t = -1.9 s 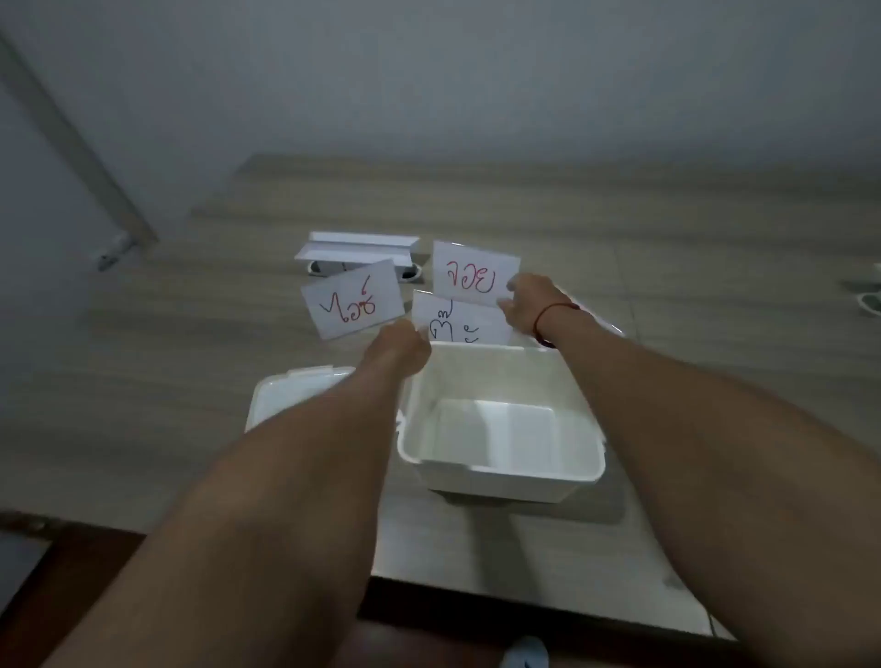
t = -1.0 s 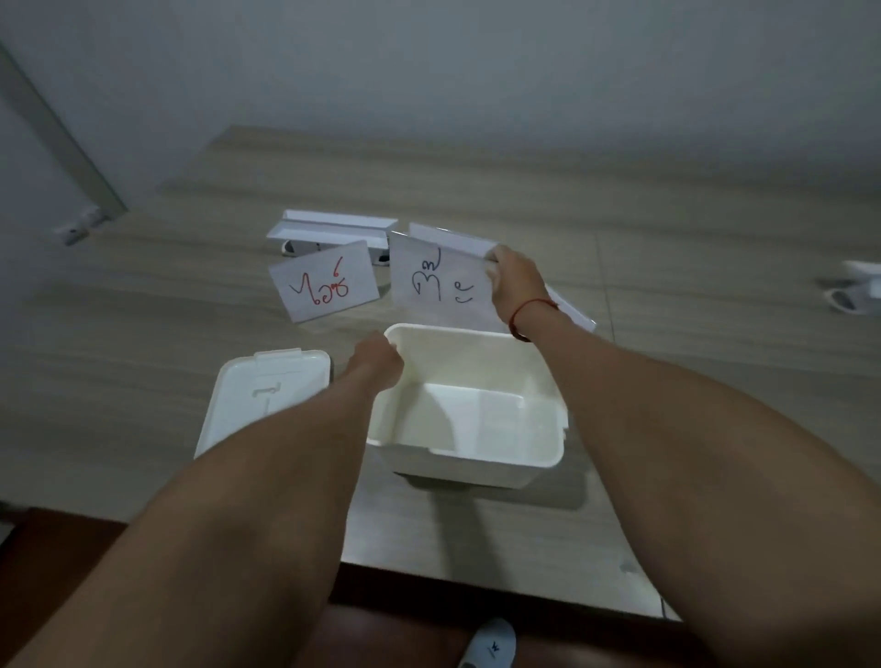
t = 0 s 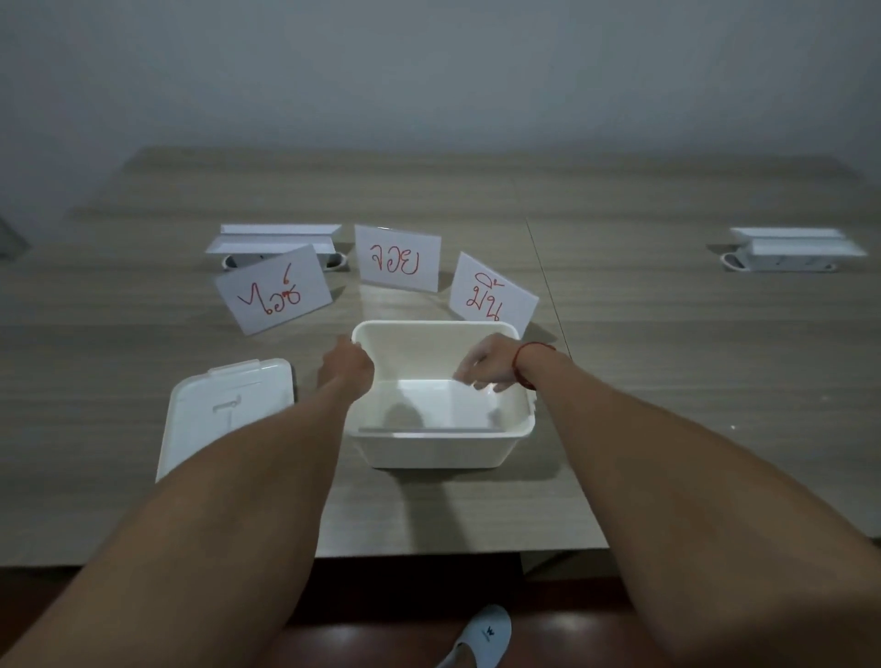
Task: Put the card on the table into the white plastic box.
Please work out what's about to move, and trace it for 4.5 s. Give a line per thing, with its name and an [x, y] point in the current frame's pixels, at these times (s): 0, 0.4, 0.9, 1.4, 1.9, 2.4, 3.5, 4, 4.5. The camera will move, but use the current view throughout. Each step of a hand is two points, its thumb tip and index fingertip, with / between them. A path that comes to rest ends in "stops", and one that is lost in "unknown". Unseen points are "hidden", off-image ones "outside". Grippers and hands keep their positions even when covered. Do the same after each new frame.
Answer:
white card with dark blue Thai writing: [435, 430] [427, 398] [420, 389] [425, 381] hidden hidden hidden hidden hidden
white card with red writing มิ้น: [491, 296] [481, 274] [477, 266] [463, 238] [438, 346] [433, 377] [430, 347] [428, 340] hidden
white card with red writing จอย: [398, 259] [398, 259] [398, 259] [398, 259] [398, 259] [398, 259] [392, 242] [404, 211] [413, 349]
white plastic box: [439, 394] [439, 353] [437, 339] [433, 343] [430, 347] [433, 348] [426, 315] [428, 317] [414, 325]
left hand: [355, 345]/[346, 346] [361, 302]/[354, 316] [365, 289]/[357, 303] [359, 309]/[352, 313] [353, 304]/[353, 319] [356, 303]/[352, 317] [354, 262]/[358, 285] [354, 290]/[345, 299] [341, 303]/[331, 302]
right hand: [458, 377]/[463, 382] [500, 279]/[505, 274] [499, 273]/[497, 270] [484, 209]/[476, 205] [440, 331]/[435, 329] [435, 277]/[439, 285] [427, 228]/[423, 225] [448, 183]/[447, 188] [452, 331]/[442, 340]

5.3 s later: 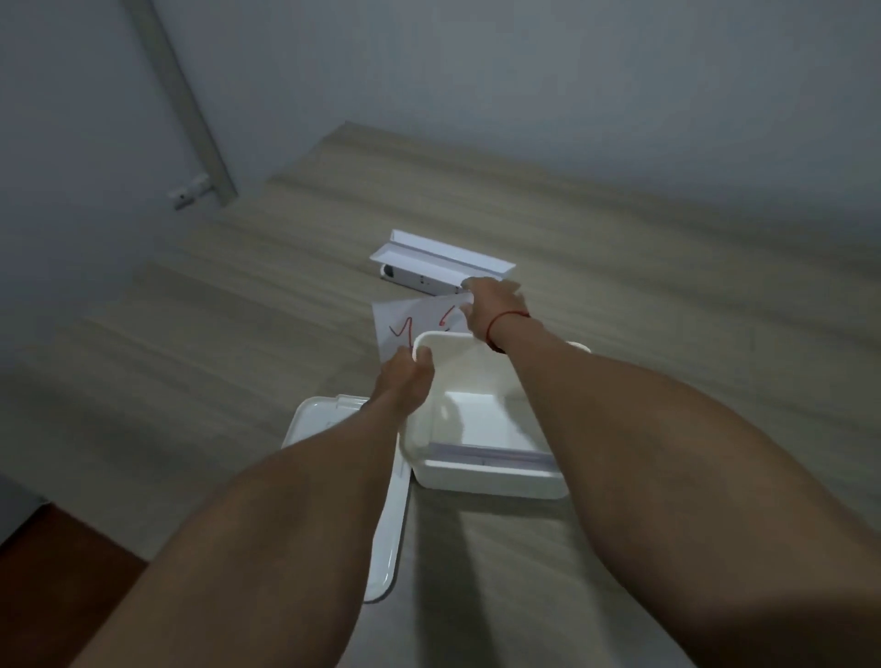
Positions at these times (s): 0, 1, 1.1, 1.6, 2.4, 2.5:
white card with red writing จอย: [489, 456] [498, 445] [502, 447] [583, 481] hidden hidden
white card with red writing ไอซ์: [424, 321] [485, 287] [509, 289] [601, 405] [582, 480] [582, 480]
white plastic box: [489, 415] [502, 415] [507, 421] [589, 468] [594, 461] [596, 464]
left hand: [422, 344]/[419, 362] [420, 368]/[413, 364] [425, 377]/[423, 373] [494, 387]/[488, 387] [502, 384]/[501, 382] [490, 374]/[476, 369]
right hand: [469, 303]/[465, 287] [524, 260]/[521, 248] [559, 255]/[553, 249] [661, 362]/[650, 365] [598, 468]/[601, 475] [585, 426]/[593, 437]

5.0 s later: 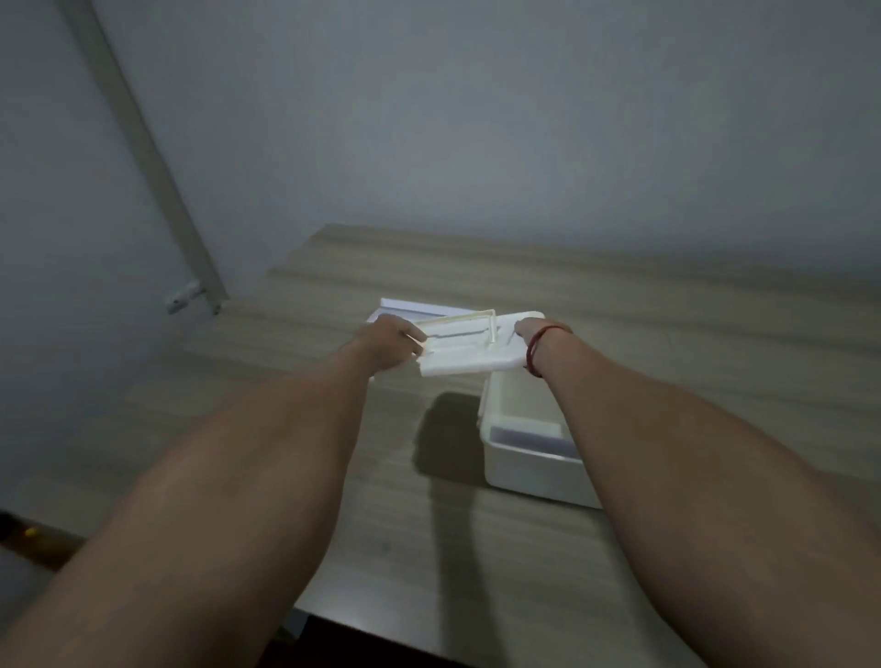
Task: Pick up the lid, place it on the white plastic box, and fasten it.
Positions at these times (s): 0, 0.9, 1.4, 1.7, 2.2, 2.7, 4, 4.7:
white plastic box: [534, 438] [534, 438] [534, 438] [534, 438] [534, 438] [534, 438] [617, 421] [574, 361]
white plastic lid with handle: [471, 343] [567, 404] [569, 412] [569, 413] [569, 414] [567, 412] [566, 411] [550, 379]
left hand: [404, 350]/[433, 352] [497, 378]/[479, 387] [503, 383]/[485, 391] [501, 385]/[479, 397] [508, 381]/[485, 399] [498, 380]/[493, 392] [537, 388]/[485, 375] [519, 363]/[477, 355]
right hand: [515, 325]/[522, 325] [641, 388]/[655, 398] [640, 404]/[651, 414] [638, 402]/[653, 425] [628, 392]/[644, 426] [639, 398]/[659, 425] [605, 400]/[645, 411] [591, 375]/[622, 382]

